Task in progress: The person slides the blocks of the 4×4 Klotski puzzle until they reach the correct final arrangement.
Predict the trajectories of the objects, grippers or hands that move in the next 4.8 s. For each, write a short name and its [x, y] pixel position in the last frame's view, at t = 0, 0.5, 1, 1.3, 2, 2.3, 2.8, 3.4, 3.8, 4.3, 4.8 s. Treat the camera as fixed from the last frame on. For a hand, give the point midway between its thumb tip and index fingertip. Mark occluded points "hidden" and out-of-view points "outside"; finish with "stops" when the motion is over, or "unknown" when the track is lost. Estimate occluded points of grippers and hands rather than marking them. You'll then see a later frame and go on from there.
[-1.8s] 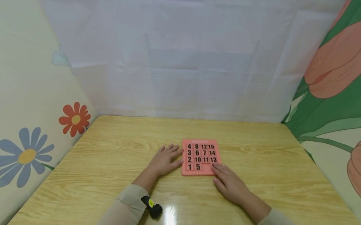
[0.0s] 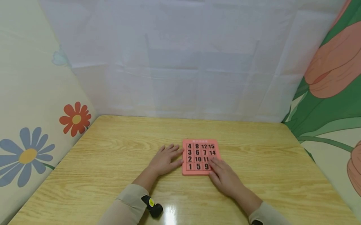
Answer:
pink number 13 tile: [214, 159] [214, 162] [214, 164] [214, 165] [214, 167] [214, 167] hidden hidden hidden hidden hidden
right hand: [197, 165] [197, 161] [198, 164] [198, 167] [199, 170] [200, 166] [198, 155] [196, 156] [196, 159] stops

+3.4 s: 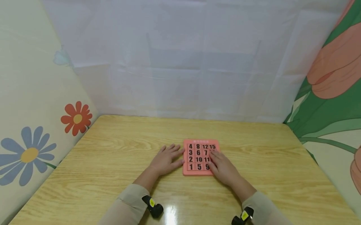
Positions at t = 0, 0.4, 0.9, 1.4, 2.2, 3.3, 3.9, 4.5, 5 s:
right hand: [197, 156] [197, 159] [198, 162] [199, 160] [196, 149] [196, 156] [195, 155] [188, 150] [191, 150]

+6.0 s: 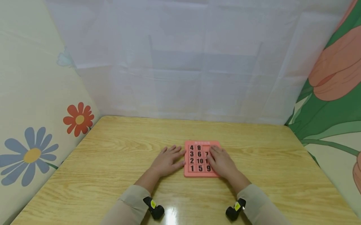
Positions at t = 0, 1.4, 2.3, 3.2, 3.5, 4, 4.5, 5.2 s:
pink number 8 tile: [199, 148] [202, 147] [207, 147] stops
right hand: [197, 150] [185, 151] [190, 151] [182, 152] [179, 151] unknown

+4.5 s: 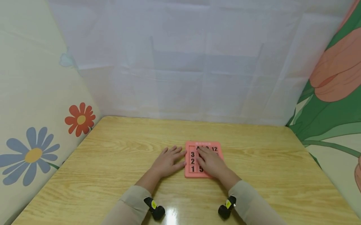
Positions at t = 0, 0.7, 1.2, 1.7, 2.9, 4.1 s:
right hand: [185, 152] [187, 152] [182, 158] [181, 159] [180, 153] [181, 166]

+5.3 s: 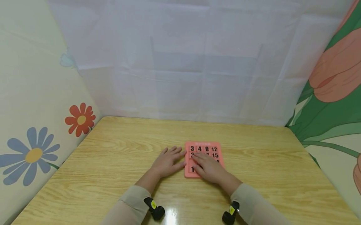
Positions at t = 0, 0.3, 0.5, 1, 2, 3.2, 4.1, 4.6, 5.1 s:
pink number 1 tile: [193, 169] [193, 169] [193, 169] [193, 169] [193, 166] [193, 162] stops

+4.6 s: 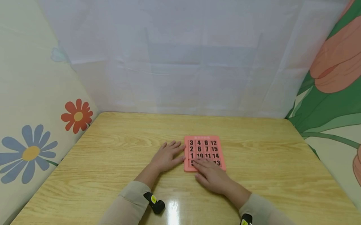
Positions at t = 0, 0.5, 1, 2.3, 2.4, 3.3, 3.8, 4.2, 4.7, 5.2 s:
pink number 13 tile: [217, 163] [217, 163] hidden hidden hidden hidden [215, 163] [211, 163] stops

